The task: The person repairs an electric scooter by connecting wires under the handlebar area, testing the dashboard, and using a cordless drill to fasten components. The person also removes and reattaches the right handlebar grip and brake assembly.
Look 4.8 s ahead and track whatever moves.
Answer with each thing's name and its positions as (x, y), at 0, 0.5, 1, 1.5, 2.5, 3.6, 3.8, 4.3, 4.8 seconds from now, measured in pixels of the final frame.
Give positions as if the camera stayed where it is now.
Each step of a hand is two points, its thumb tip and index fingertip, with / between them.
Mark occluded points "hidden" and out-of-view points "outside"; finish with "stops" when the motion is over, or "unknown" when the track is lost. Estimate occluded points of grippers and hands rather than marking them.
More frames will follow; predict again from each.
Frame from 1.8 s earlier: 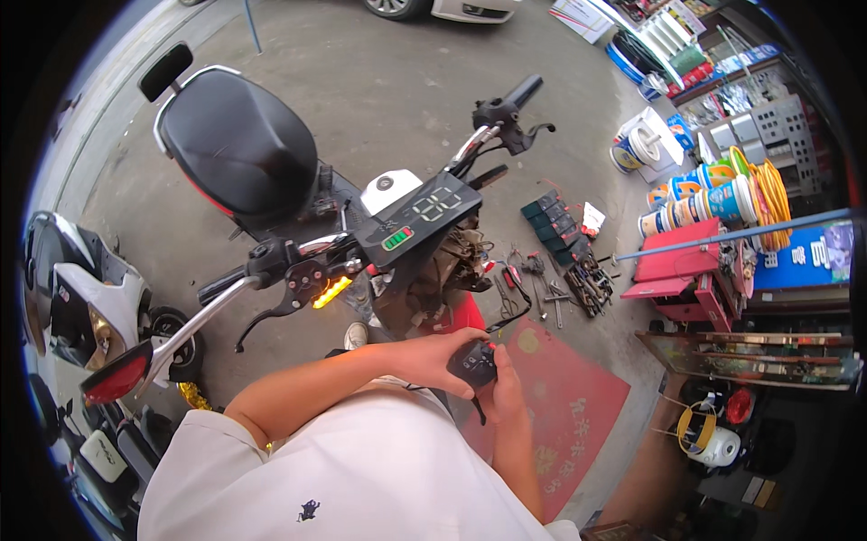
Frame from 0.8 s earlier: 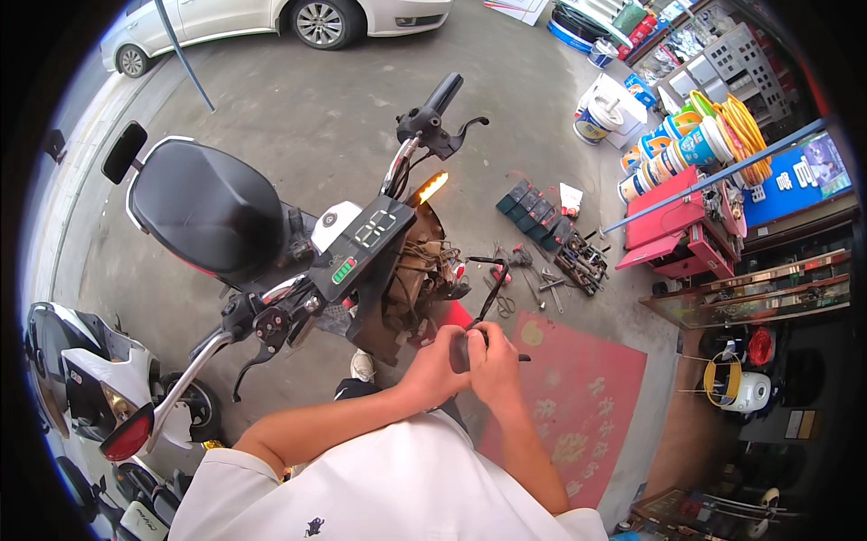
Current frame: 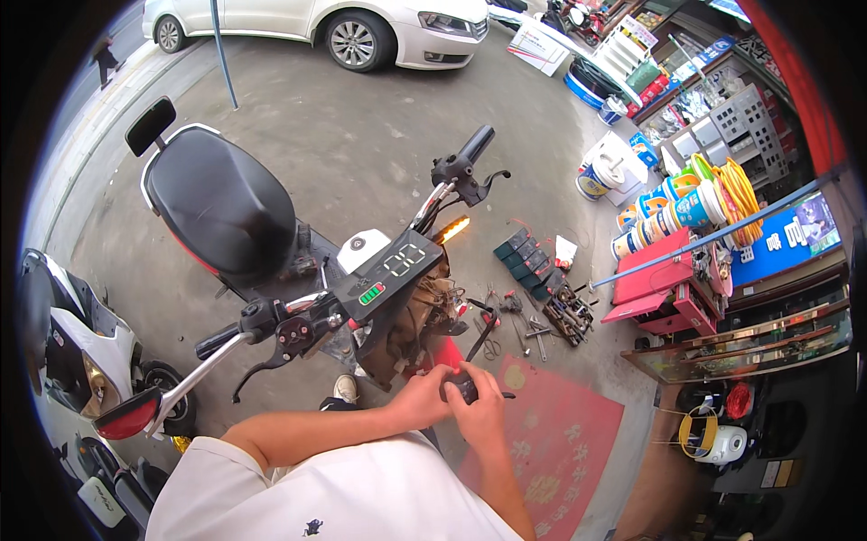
left hand: (459, 404)/(452, 374) (458, 402)/(448, 370) (463, 407)/(452, 373) (462, 407)/(454, 373) (395, 410)/(396, 372) (263, 319)/(255, 302) (259, 314)/(255, 302) (245, 302)/(252, 303) (254, 308)/(255, 302)
right hand: (451, 387)/(464, 364) (446, 386)/(457, 365) (460, 376)/(467, 363) (455, 380)/(466, 362) (439, 372)/(458, 352) (476, 373)/(483, 363) (481, 365)/(475, 357) (470, 381)/(466, 354) (473, 369)/(456, 376)

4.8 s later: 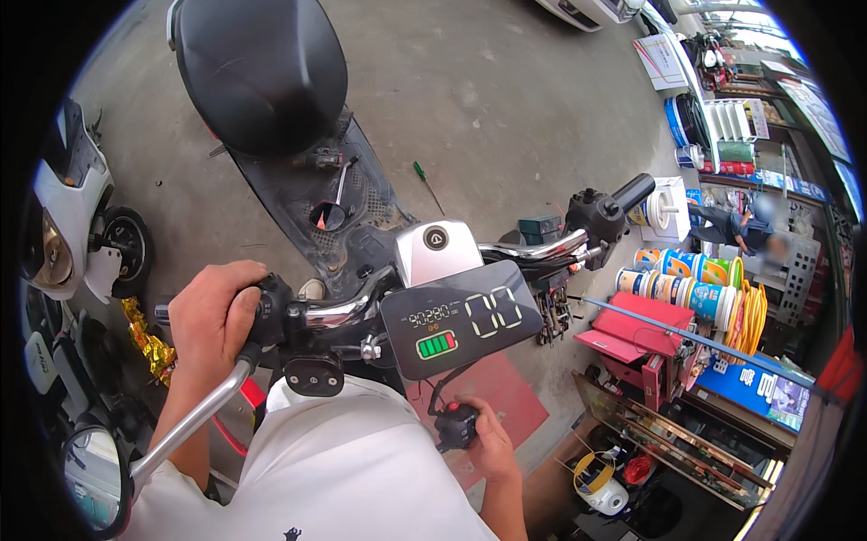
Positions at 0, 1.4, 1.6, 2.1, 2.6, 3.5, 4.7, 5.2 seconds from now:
black handlebar switch unit with cable: (457, 426) (458, 430) (458, 429) (466, 433) (490, 450) (568, 449) (482, 354) (550, 372)
left hand: (250, 290)/(254, 274) (239, 296)/(243, 282) (239, 291)/(246, 277) (260, 294)/(264, 273) (254, 284)/(258, 268) (433, 373)/(425, 368) (444, 315)/(450, 311) (442, 308)/(449, 303)
right hand: (487, 415)/(460, 398) (468, 434)/(462, 398) (472, 431)/(460, 403) (487, 420)/(471, 398) (518, 416)/(493, 392) (563, 427)/(552, 422) (459, 333)/(456, 326) (502, 346)/(504, 339)

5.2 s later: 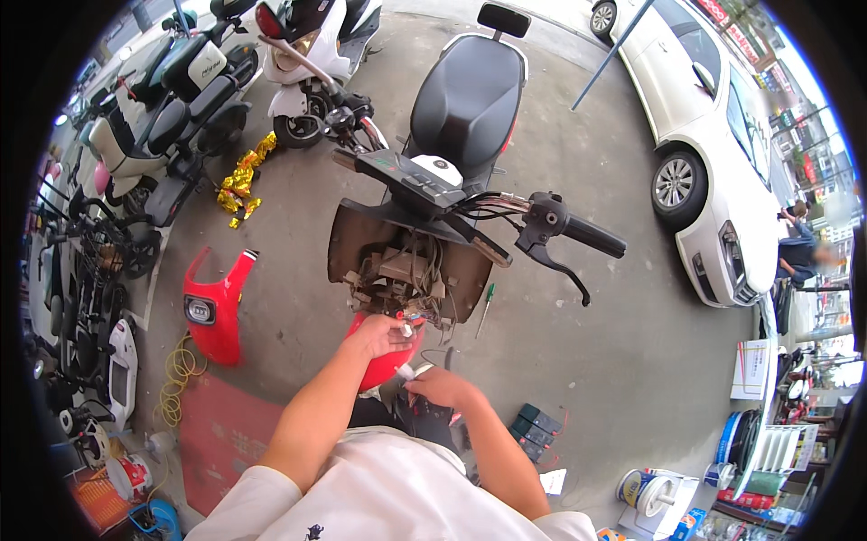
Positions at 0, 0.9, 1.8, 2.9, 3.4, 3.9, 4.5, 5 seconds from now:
black handlebar switch unit with cable: (416, 402) (572, 333) (422, 214) (534, 174) hidden hidden hidden hidden
cordless drill: hidden hidden (412, 240) (605, 290) (587, 382) (530, 366) (491, 362) (491, 358)
left hand: (403, 322)/(410, 327) (431, 349)/(430, 349) (584, 231)/(558, 208) (561, 220)/(549, 172) (511, 227)/(527, 183) (522, 226)/(527, 192) (521, 223)/(527, 190) (515, 213)/(528, 190)
right hand: (407, 384)/(414, 392) (552, 338)/(542, 340) (427, 211)/(428, 218) (596, 303)/(594, 306) (547, 389)/(566, 369) (495, 374)/(516, 357) (469, 375)/(481, 368) (455, 366)/(459, 361)

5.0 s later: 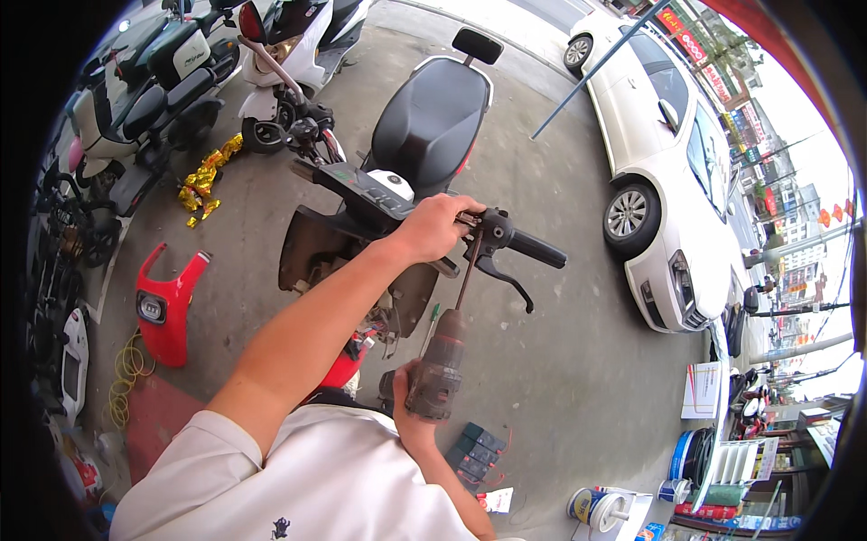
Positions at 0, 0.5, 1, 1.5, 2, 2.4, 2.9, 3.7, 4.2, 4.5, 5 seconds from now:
cordless drill: (435, 369) (444, 374) (447, 378) (442, 378) (438, 378) (459, 426) (472, 390) (482, 396) (482, 398) (475, 391) (475, 386)
left hand: (463, 229)/(478, 208) (458, 221)/(471, 201) (473, 245)/(471, 231) (472, 238)/(472, 229) (477, 232)/(469, 233) (437, 276)/(450, 275) (485, 273)/(490, 252) (483, 278)/(491, 252) (484, 276)/(491, 249) (488, 273)/(495, 250) (485, 264)/(490, 249)
right hand: (400, 376)/(403, 371) (412, 379)/(417, 374) (415, 389)/(423, 378) (411, 398)/(423, 382) (407, 402)/(432, 378) (447, 440)/(464, 421) (459, 395)/(473, 384) (467, 396)/(474, 385) (451, 406)/(469, 392) (439, 385)/(447, 379) (458, 382)/(458, 380)

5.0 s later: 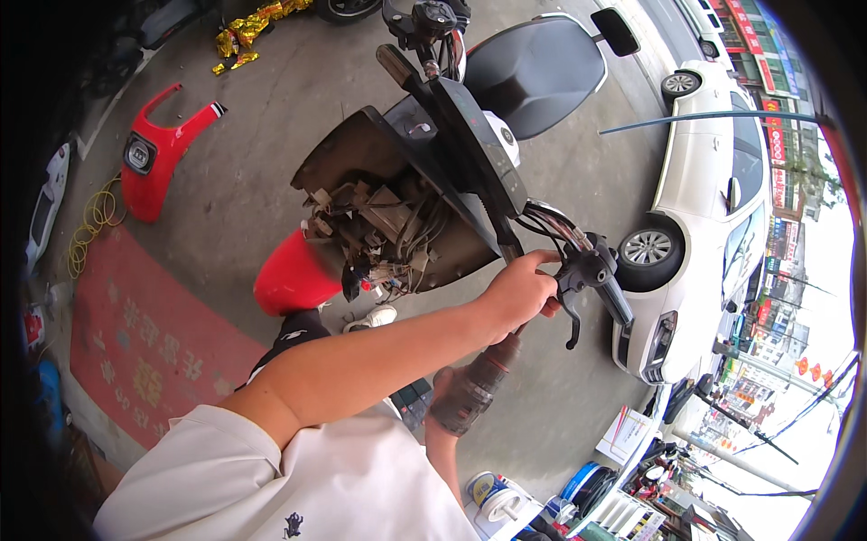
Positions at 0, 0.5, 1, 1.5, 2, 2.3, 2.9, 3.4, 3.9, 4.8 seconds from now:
cordless drill: (473, 387) (460, 366) (452, 360) (448, 364) (448, 365) (436, 382) (451, 435) (497, 431) (510, 442) (460, 411)
black brake lever assembly: (570, 291) (567, 288) (565, 291) (562, 288) (565, 287) (547, 299) (526, 326) (528, 302) (505, 342) (455, 308)
left hand: (557, 287)/(562, 265) (583, 252)/(571, 250) (579, 242)/(581, 246) (570, 238)/(573, 246) (574, 232)/(577, 239) (562, 245)/(563, 254) (539, 268)/(556, 278) (516, 245)/(540, 248) (516, 274)/(511, 315) (399, 337)/(399, 340)
right hand: (459, 378)/(457, 371) (434, 369)/(454, 358) (422, 368)/(454, 358) (423, 373)/(461, 365) (427, 375)/(460, 366) (418, 394)/(455, 381) (461, 437)/(484, 422) (454, 437)/(471, 417) (486, 464)/(488, 436) (455, 409)/(449, 403)

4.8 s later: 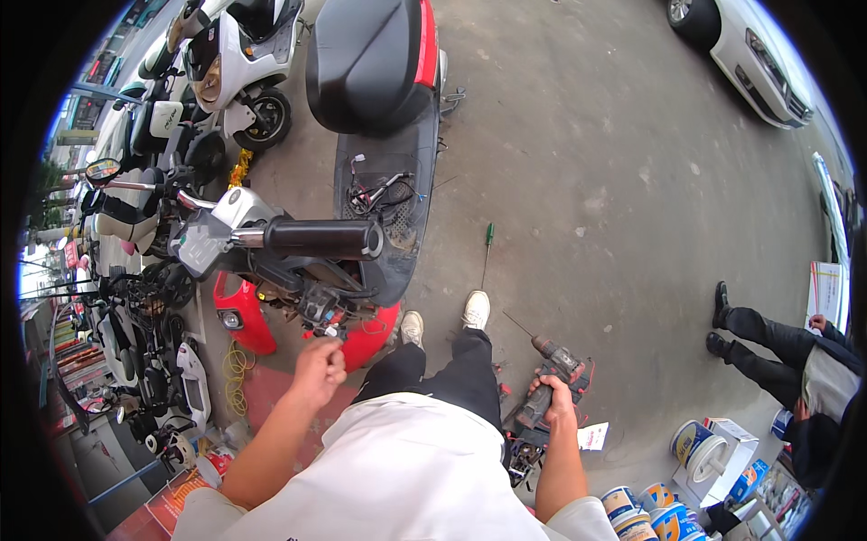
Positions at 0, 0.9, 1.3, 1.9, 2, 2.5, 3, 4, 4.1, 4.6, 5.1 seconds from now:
cordless drill: (554, 377) (413, 215) (397, 207) hidden hidden hidden hidden hidden hidden hidden hidden
black brake lever assembly: (320, 302) (320, 302) (320, 302) (320, 302) (304, 302) (313, 334) (354, 331) hidden hidden hidden hidden
left hand: (339, 341)/(343, 343) (344, 408)/(348, 419) (337, 485)/(341, 492) (325, 349)/(331, 354) (324, 351)/(330, 352) (321, 358)/(328, 356) (321, 317)/(322, 306) (338, 322)/(327, 310) (342, 323)/(334, 311) (336, 330)/(333, 318) (343, 332)/(339, 321)
right hand: (543, 378)/(538, 372) (408, 232)/(410, 232) (396, 228)/(406, 222) (338, 307)/(343, 277) (314, 303)/(320, 261) (309, 286)/(329, 302) (345, 266)/(366, 288) (349, 293)/(355, 292) (350, 294)/(357, 292) (333, 318)/(335, 314) (338, 313)/(338, 317)

